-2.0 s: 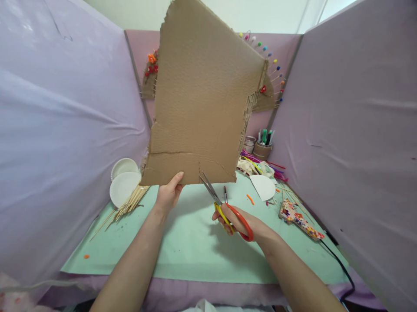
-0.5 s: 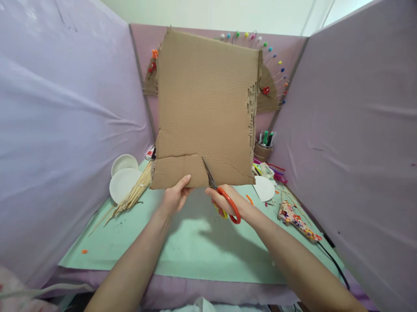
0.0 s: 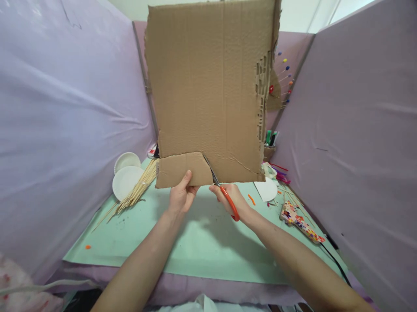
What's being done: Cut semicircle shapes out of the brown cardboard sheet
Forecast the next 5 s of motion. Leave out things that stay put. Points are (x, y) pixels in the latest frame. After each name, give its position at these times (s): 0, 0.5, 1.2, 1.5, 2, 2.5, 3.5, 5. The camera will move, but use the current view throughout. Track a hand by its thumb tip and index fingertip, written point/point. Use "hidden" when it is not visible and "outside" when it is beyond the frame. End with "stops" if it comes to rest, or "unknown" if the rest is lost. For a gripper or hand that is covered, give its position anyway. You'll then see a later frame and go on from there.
scissors with red and yellow handles: (220, 185) (217, 185) (211, 185) (208, 183) (212, 181) (207, 178) (227, 195) (251, 208)
large brown cardboard sheet: (210, 94) (208, 90) (212, 104) (207, 109) (204, 97) (200, 95) (188, 133) (200, 154)
small brown cardboard piece: (184, 169) (179, 168) (179, 167) (175, 166) (175, 164) (174, 162) (168, 153) (175, 172)
left hand: (192, 170)/(186, 162) (191, 171)/(183, 161) (196, 171)/(191, 166) (195, 171)/(192, 168) (196, 168)/(191, 166) (191, 166)/(188, 160) (181, 160)/(181, 151) (187, 182)/(184, 165)
right hand: (210, 185)/(220, 200) (206, 185)/(213, 199) (207, 182)/(209, 199) (203, 179)/(204, 197) (201, 177)/(206, 194) (201, 174)/(208, 194) (226, 184)/(222, 213) (242, 195)/(259, 233)

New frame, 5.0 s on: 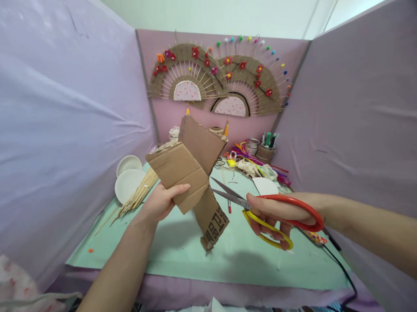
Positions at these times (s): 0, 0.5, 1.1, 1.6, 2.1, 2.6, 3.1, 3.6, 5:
scissors with red and yellow handles: (254, 209) (244, 211) (253, 199) (250, 189) (250, 185) (242, 170) (240, 183) (243, 252) (215, 213)
large brown cardboard sheet: (203, 156) (202, 154) (206, 153) (203, 151) (201, 153) (198, 156) (193, 157) (199, 151) (201, 146)
small brown cardboard piece: (179, 174) (175, 176) (181, 178) (181, 173) (193, 192) (209, 217) (184, 212) (177, 175) (181, 169)
left hand: (191, 184)/(187, 167) (190, 186)/(187, 171) (196, 194)/(194, 188) (192, 186)/(191, 182) unknown
right hand: (246, 196)/(263, 234) (233, 198)/(248, 234) (237, 184)/(259, 224) (231, 181)/(265, 205) (232, 185)/(261, 199) (226, 170)/(264, 178) (228, 183)/(258, 197) (242, 256)/(231, 276) (211, 212)/(201, 221)

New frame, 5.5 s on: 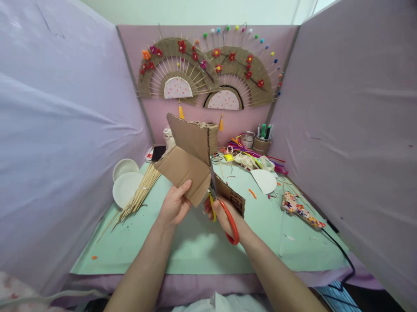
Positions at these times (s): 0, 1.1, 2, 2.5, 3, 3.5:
scissors with red and yellow handles: (217, 200) (226, 201) (215, 188) (210, 182) (216, 181) (220, 180)
large brown cardboard sheet: (197, 149) (207, 149) (210, 168) (217, 161) stops
small brown cardboard piece: (184, 173) (184, 169) (155, 165) (168, 162) (171, 164) (175, 165)
left hand: (193, 180)/(197, 173) (197, 180)/(196, 166) (167, 171)/(164, 154) (175, 167)/(177, 155) (183, 169)/(187, 159) (182, 170)/(187, 161)
right hand: (216, 201)/(208, 212) (227, 205)/(218, 212) unknown

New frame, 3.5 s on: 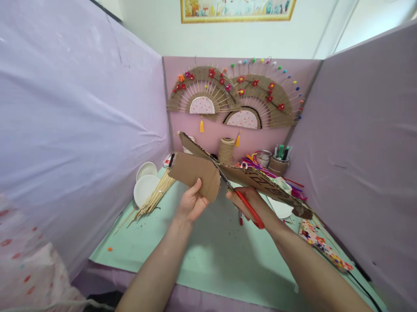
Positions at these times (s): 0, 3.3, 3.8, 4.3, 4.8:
scissors with red and yellow handles: (238, 194) (246, 157) (250, 203) (243, 198) (242, 200)
large brown cardboard sheet: (238, 175) (217, 223) stops
small brown cardboard piece: (195, 173) (203, 197) (209, 184) (213, 190) (211, 190)
left hand: (201, 179)/(206, 171) (207, 201)/(208, 198) (213, 189)/(215, 184) (221, 197)/(221, 187) (218, 194)/(219, 189)
right hand: (222, 193)/(241, 205) (239, 157)/(241, 158) (238, 203)/(242, 206) (230, 202)/(235, 198) (228, 205)/(232, 203)

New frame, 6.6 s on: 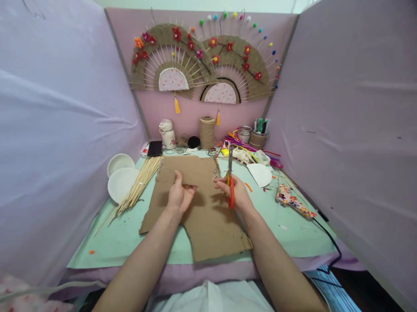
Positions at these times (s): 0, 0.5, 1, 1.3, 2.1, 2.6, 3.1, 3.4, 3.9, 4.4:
scissors with red and yellow handles: (231, 179) (226, 180) (224, 186) (212, 192) (224, 187) (224, 186) (225, 187) (226, 187) (226, 188) hidden
small brown cardboard piece: (186, 172) (191, 174) (175, 174) (169, 174) (189, 163) stops
left hand: (177, 169)/(184, 164) (188, 172)/(197, 169) (198, 177)/(194, 177) (192, 175)/(189, 174) (213, 163)/(209, 164) stops
right hand: (216, 182)/(223, 182) (211, 189)/(219, 185) (212, 188)/(218, 187) (206, 199)/(211, 194) (217, 187)/(218, 197) (218, 186)/(216, 197) (218, 184)/(218, 197) (219, 184)/(221, 199) (219, 185)/(223, 201) unknown

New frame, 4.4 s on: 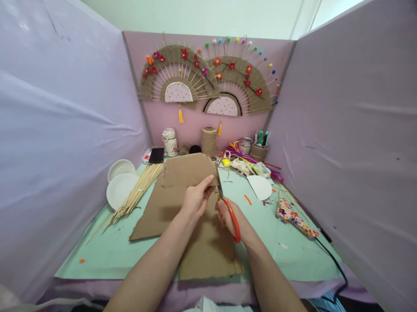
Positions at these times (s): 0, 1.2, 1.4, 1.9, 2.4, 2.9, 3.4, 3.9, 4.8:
left hand: (213, 176)/(209, 175) (209, 173)/(204, 170) (207, 173)/(203, 171) (209, 181)/(206, 182) (208, 180)/(205, 180) (207, 180)/(204, 179) (205, 178)/(201, 175) (207, 182)/(204, 179) (208, 183)/(204, 178)

